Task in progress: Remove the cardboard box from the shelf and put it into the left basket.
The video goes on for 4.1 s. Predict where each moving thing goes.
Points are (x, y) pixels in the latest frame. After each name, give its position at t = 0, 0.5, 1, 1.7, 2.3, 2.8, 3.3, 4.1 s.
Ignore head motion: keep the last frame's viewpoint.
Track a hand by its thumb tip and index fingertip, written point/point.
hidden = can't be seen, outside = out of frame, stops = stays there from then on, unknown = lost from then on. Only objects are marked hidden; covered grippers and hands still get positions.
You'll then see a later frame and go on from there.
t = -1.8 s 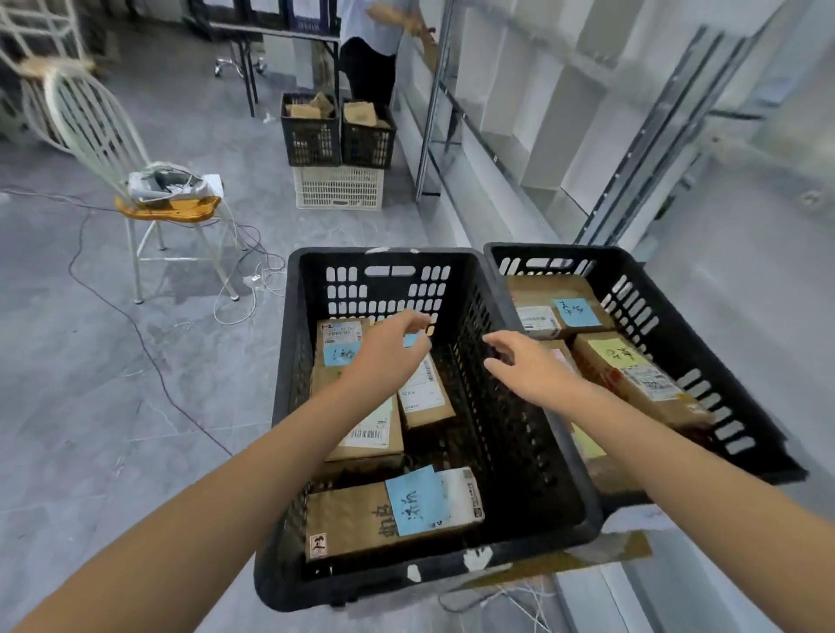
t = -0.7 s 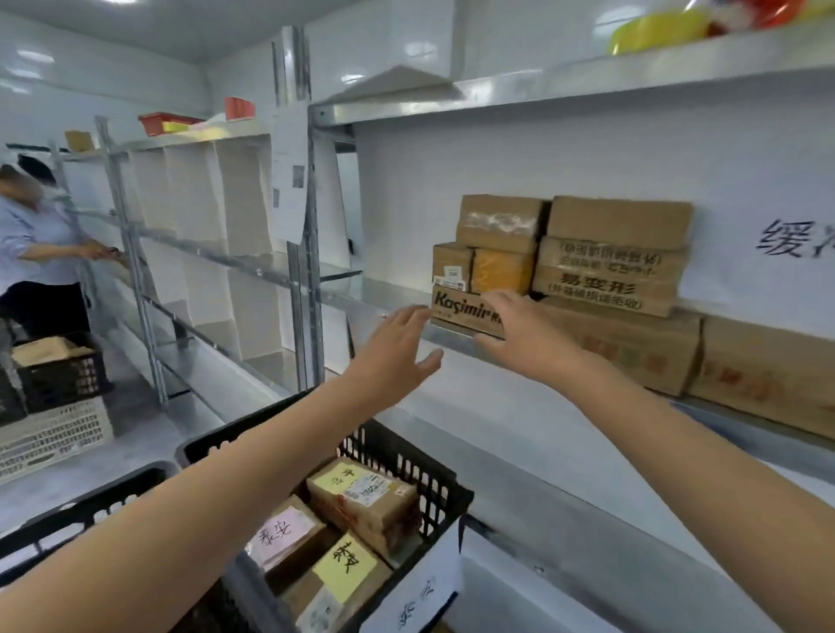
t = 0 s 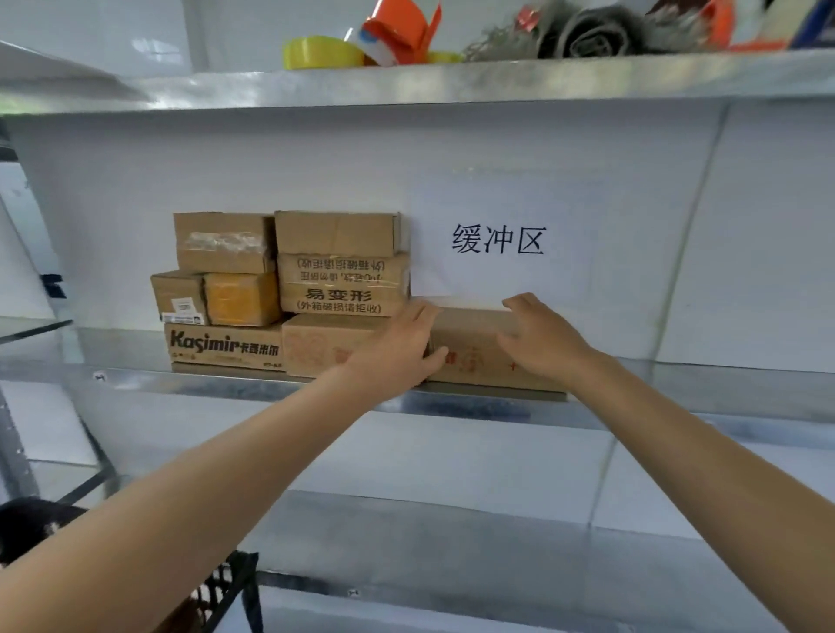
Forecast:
cardboard box with red print and yellow 济南 note: (488, 348) (498, 348) (525, 354) (470, 280) (252, 396) outside outside outside
left hand: (446, 346)/(439, 310) (466, 336)/(433, 328) (476, 324)/(460, 359) (406, 271)/(419, 278) (123, 464)/(139, 440) outside unknown
right hand: (499, 330)/(505, 301) (555, 334)/(558, 327) (578, 326)/(594, 344) (549, 282)/(557, 296) (333, 385)/(341, 358) (88, 625)/(105, 554) outside outside

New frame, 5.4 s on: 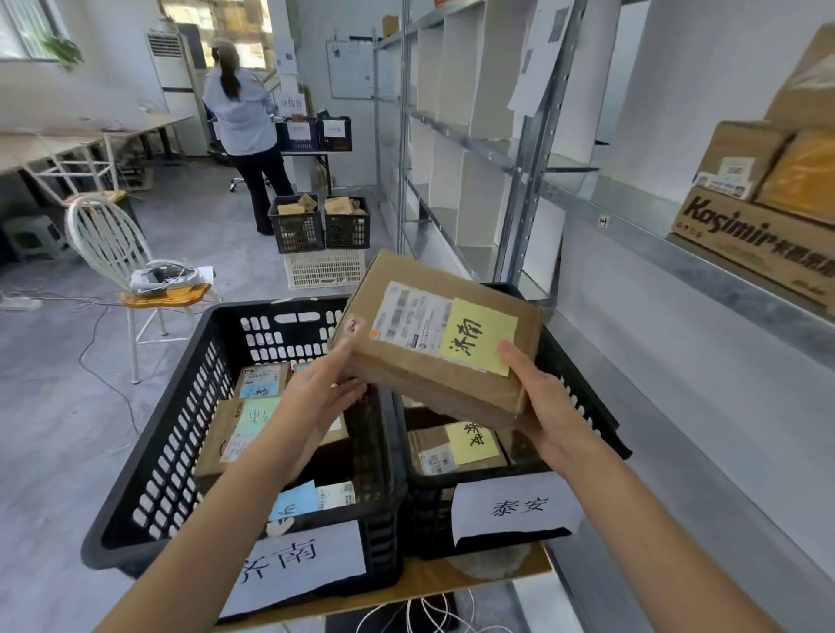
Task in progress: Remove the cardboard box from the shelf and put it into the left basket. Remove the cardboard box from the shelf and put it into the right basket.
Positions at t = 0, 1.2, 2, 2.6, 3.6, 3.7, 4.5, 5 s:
cardboard box with red print and yellow 济南 note: (437, 337) (310, 362) (312, 408) (307, 410) (305, 425) stops
left hand: (352, 343)/(359, 350) (228, 352)/(235, 348) (266, 356)/(272, 350) (276, 363)/(285, 353) (626, 428)/(632, 335) (748, 464)/(754, 355) outside outside
right hand: (500, 347)/(482, 355) (328, 352)/(352, 378) (338, 404)/(347, 406) (319, 416)/(347, 372) (736, 482)/(787, 408) outside outside outside

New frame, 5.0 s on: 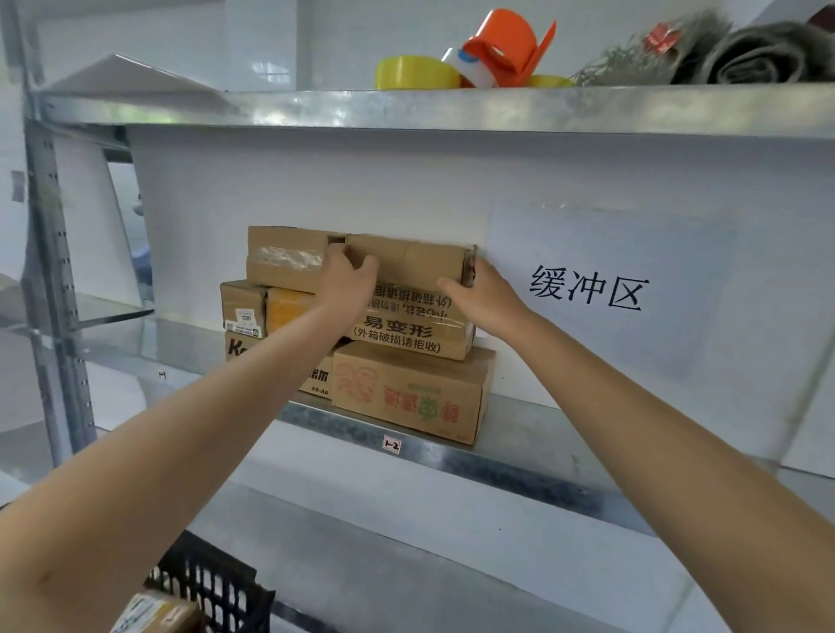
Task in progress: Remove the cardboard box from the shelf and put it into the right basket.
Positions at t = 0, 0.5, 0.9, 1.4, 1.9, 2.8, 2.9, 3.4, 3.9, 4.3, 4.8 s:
small flat cardboard box with yellow 泰安 note: (408, 261) (415, 248) (386, 297) (316, 530) outside outside outside outside hidden outside outside
left hand: (368, 256)/(352, 246) (362, 265)/(348, 242) (275, 273)/(288, 287) (195, 530)/(174, 567) outside outside outside unknown
right hand: (437, 282)/(447, 266) (445, 267)/(460, 244) (465, 294)/(442, 309) (403, 492)/(400, 492) outside outside outside outside outside outside outside

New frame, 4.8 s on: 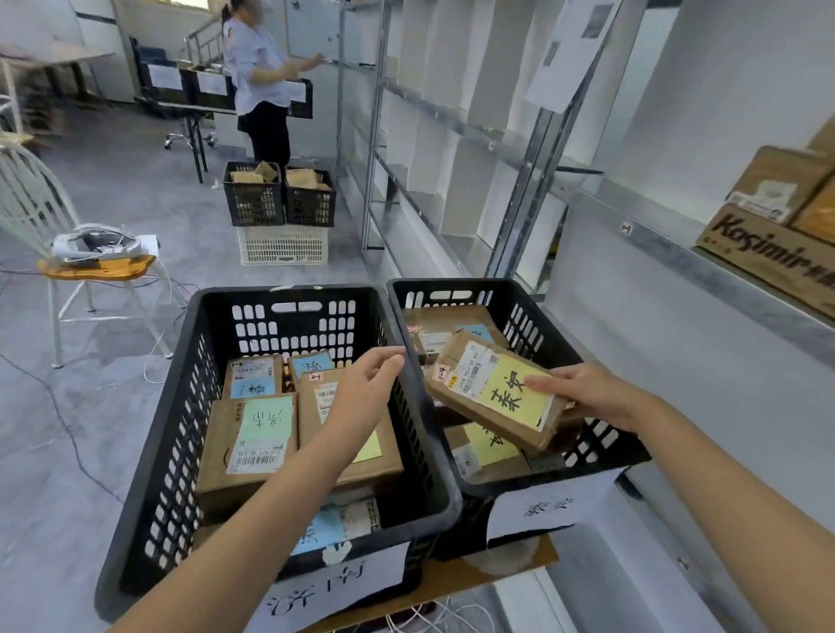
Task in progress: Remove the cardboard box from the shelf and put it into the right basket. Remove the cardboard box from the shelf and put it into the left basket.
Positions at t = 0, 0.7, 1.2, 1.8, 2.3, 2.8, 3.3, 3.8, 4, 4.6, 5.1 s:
small flat cardboard box with yellow 泰安 note: (497, 389) (510, 446) (501, 455) stops
cardboard box with black Chinese print and green note: outside outside outside outside outside outside outside outside outside outside (554, 279)
left hand: (397, 356)/(411, 347) (467, 358)/(471, 344) (478, 338)/(477, 323) (511, 343)/(508, 328) (661, 280)/(662, 260) outside outside outside outside (817, 167)/outside (475, 249)/(447, 289)
right hand: (526, 383)/(524, 386) (520, 414)/(509, 407) (531, 446)/(503, 428) (531, 366)/(521, 357) (692, 276)/(697, 249) outside outside outside outside outside (620, 284)/(633, 289)

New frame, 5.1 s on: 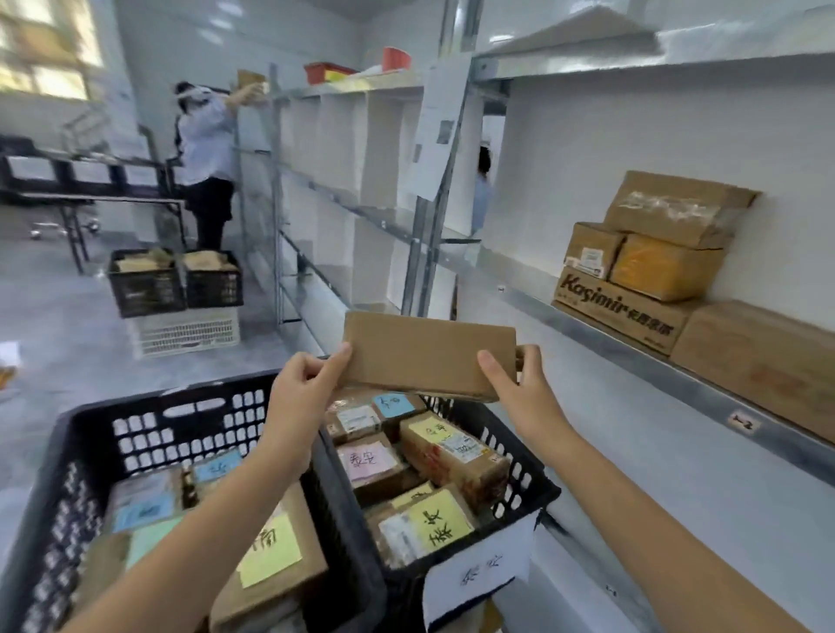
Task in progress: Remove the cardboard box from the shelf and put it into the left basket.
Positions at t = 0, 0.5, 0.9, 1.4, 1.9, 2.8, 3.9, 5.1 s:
cardboard box with black Chinese print and green note: (429, 355) (253, 474) (223, 513) (239, 519) (234, 511) (260, 481) (196, 395) (165, 471)
left hand: (352, 342)/(336, 378) (156, 504)/(151, 477) (126, 597)/(116, 576) (136, 551)/(133, 523) (130, 579)/(136, 537) (167, 514)/(167, 509) (99, 479)/(99, 466) (148, 430)/(129, 409)
right hand: (484, 351)/(498, 351) (317, 462)/(331, 439) (308, 457)/(312, 459) (318, 511)/(327, 457) (324, 457)/(324, 443) (317, 452)/(343, 428) (243, 369)/(239, 395) (230, 402)/(231, 390)

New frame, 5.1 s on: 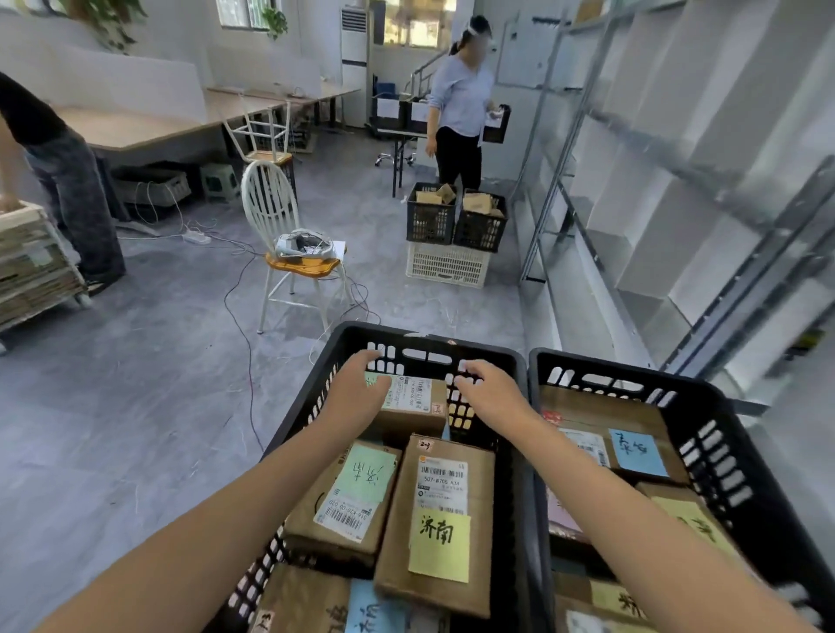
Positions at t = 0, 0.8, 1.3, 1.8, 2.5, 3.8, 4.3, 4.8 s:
wide cardboard box with red and green print: hidden hidden hidden outside outside outside (673, 496) (576, 433)
left hand: (385, 375)/(378, 347) (701, 510)/(721, 437) unknown
right hand: (457, 376)/(462, 360) outside unknown

